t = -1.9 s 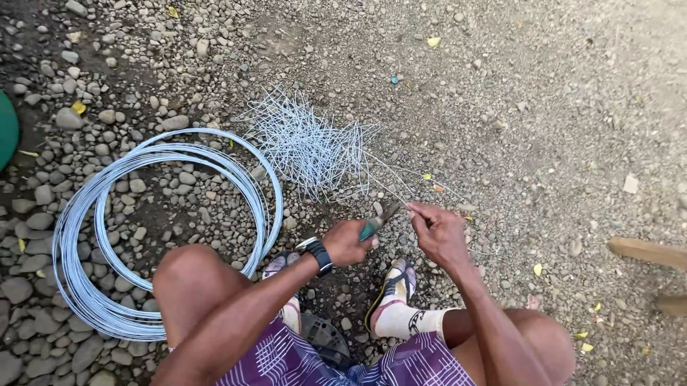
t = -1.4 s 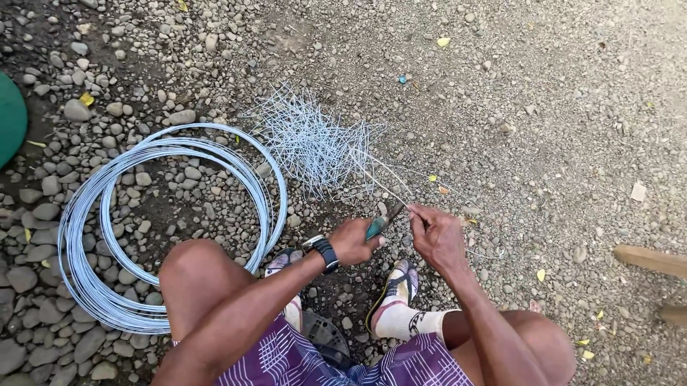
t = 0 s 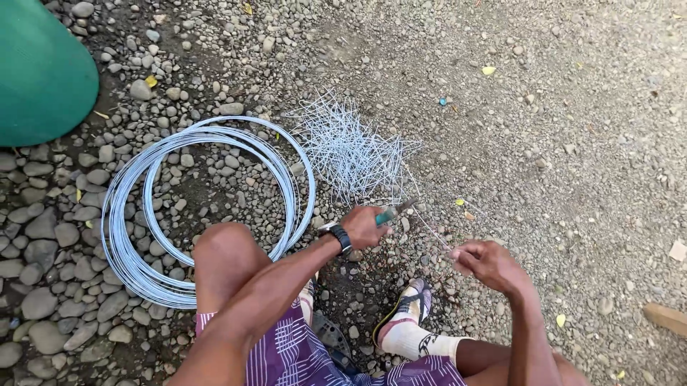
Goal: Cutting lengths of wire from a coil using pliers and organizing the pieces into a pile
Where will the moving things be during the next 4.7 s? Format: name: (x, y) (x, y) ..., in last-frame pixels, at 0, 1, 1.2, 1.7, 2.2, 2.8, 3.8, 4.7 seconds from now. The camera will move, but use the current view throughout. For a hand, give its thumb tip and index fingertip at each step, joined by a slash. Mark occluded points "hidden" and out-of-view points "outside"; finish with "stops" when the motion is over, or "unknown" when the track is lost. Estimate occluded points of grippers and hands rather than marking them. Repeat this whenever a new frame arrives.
green-handled cutting pliers: (390, 214) (409, 208) (414, 218) (400, 212) (407, 219) (436, 231) (432, 227) (391, 206)
single long strand of wire: (442, 243) (480, 227) (438, 237) (424, 256) (485, 259) (482, 218) (465, 213) (446, 241)
left hand: (386, 232)/(378, 227) (421, 226)/(418, 222) (431, 231)/(431, 230) (412, 221)/(414, 223) (417, 233)/(409, 242) (430, 253)/(421, 247) (428, 252)/(425, 249) (379, 220)/(382, 216)
right hand: (457, 255)/(449, 256) (473, 244)/(467, 238) (437, 250)/(432, 257) (444, 277)/(439, 285) (484, 264)/(511, 252) (492, 236)/(488, 224) (469, 234)/(463, 222) (460, 262)/(445, 260)

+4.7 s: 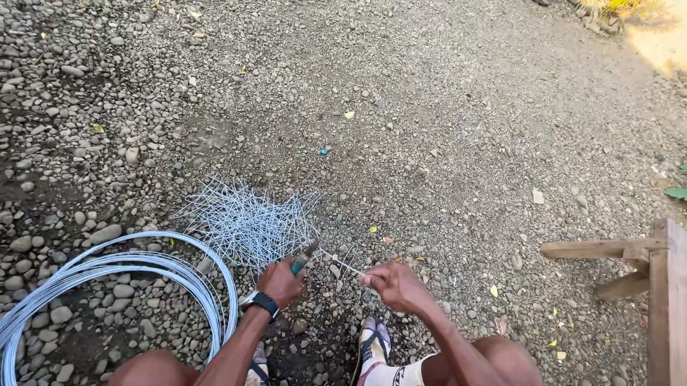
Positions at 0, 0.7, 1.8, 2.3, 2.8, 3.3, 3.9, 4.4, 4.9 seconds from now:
green-handled cutting pliers: (303, 258) (307, 242) (294, 259) (276, 245) (279, 253) (286, 246) (301, 262) (327, 266) (304, 256)
single long strand of wire: (352, 268) (374, 253) (337, 292) (311, 258) (324, 265) (326, 264) (415, 259) (428, 211) (371, 238)
left hand: (297, 276)/(298, 271) (311, 256)/(312, 258) (308, 259)/(310, 259) (288, 241)/(292, 242) (297, 254)/(302, 249) (295, 238)/(310, 244) (315, 261)/(315, 268) (338, 280)/(333, 295) (311, 274)/(312, 272)
right hand: (370, 280)/(359, 284) (386, 256)/(379, 261) (350, 315)/(354, 319) unknown

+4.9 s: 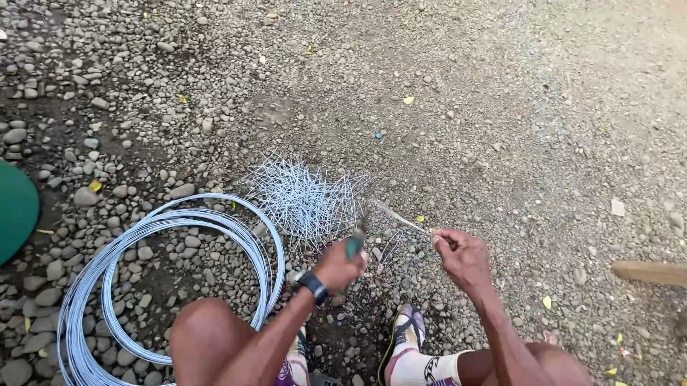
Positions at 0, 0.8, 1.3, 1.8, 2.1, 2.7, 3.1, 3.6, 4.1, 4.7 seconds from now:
green-handled cutting pliers: (355, 240) (384, 255) (381, 255) (339, 242) (331, 226) (358, 245) (333, 232) (338, 235) (371, 270) (345, 223)
single long strand of wire: (424, 231) (398, 233) (393, 233) (376, 260) (396, 232) (381, 252) (380, 256) (391, 263) (441, 246) (420, 256)
left hand: (360, 258)/(361, 257) (384, 277)/(373, 277) (380, 276)/(370, 275) (334, 255)/(331, 251) (331, 244)/(334, 231) (369, 241)/(381, 245) (343, 226)/(350, 228) (346, 230)/(348, 232) (388, 272)/(380, 293) (356, 239)/(350, 239)
right hand: (435, 241)/(433, 235) (414, 244)/(409, 237) (407, 246)/(401, 240) (385, 271)/(382, 277) (410, 246)/(404, 243) (389, 258)/(386, 258) (397, 269)/(388, 269) (407, 271)/(402, 267) (420, 263)/(443, 226) (438, 254)/(435, 251)

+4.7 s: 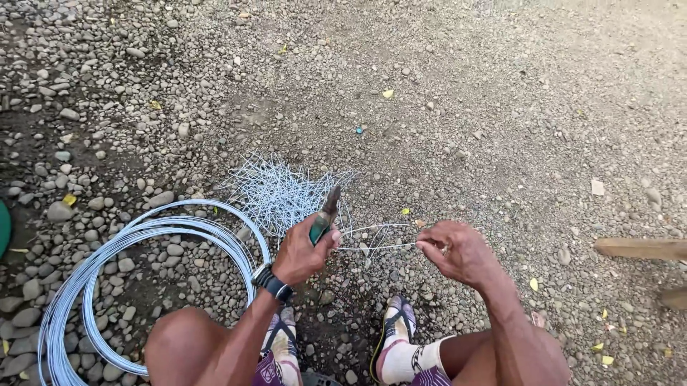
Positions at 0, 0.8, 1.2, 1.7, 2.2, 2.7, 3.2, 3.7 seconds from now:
green-handled cutting pliers: (325, 217) (301, 203) (365, 230) (369, 226) (337, 238) (325, 222) (312, 231) (300, 229)
single long strand of wire: (403, 244) (409, 203) (380, 199) (372, 199) (362, 239) (367, 243) (414, 234) (471, 187)
left hand: (338, 232)/(332, 232) (320, 214)/(319, 216) (369, 246)/(362, 237) (374, 242)/(363, 236) (335, 256)/(337, 249) (319, 239)/(320, 242) (299, 255)/(295, 245) (290, 252)/(284, 237)
right hand: (420, 241)/(418, 238) (424, 209)/(420, 206) (390, 210)/(386, 205) (386, 214)/(383, 210) (371, 244)/(366, 251) (384, 261)/(377, 255) (422, 251)/(422, 255) (471, 198)/(466, 190)

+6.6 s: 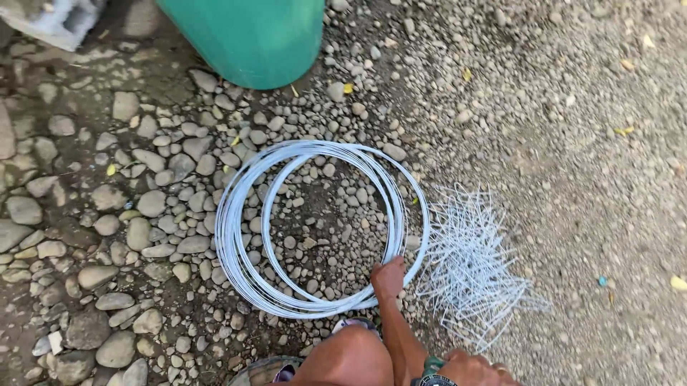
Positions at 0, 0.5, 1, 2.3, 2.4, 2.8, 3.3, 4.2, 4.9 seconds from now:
green-handled cutting pliers: hidden hidden hidden (506, 323) (535, 359) outside outside outside outside
coiled bundle of silver-blue wire: (395, 241) (394, 233) (391, 217) outside outside outside outside outside outside
right hand: (375, 264)/(397, 258) (379, 266)/(389, 262) (393, 239)/(381, 229) outside outside outside outside outside outside

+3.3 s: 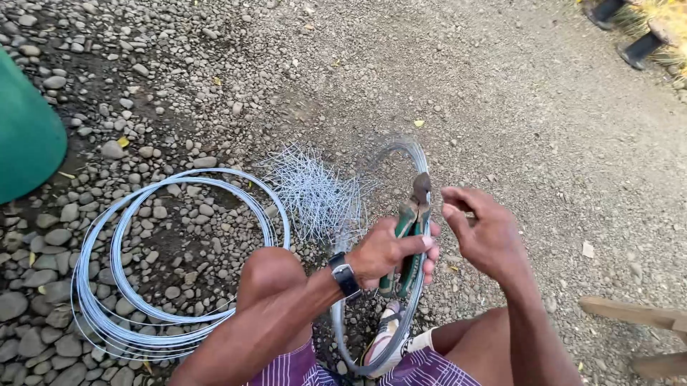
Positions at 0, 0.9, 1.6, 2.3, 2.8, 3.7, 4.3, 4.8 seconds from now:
green-handled cutting pliers: (411, 227) (408, 243) (400, 246) (404, 242) (395, 241) (385, 250) (386, 259) (373, 259)
coiled bundle of silver-blue wire: (421, 257) (419, 241) (421, 230) (423, 233) (418, 230) (406, 247) (405, 259) (394, 261)
left hand: (431, 239)/(437, 231) (419, 265)/(416, 258) (411, 264)/(413, 261) (422, 260)/(419, 247) (413, 251)/(412, 242) (400, 271)/(402, 252) (398, 285)/(401, 260) (388, 266)/(392, 268)
right hand: (443, 213)/(445, 196) (430, 238)/(421, 233) (416, 244)/(417, 249) (424, 233)/(434, 240) (429, 225)/(425, 234) (414, 240)/(402, 239) (412, 238)/(404, 230) (396, 240)/(387, 246)

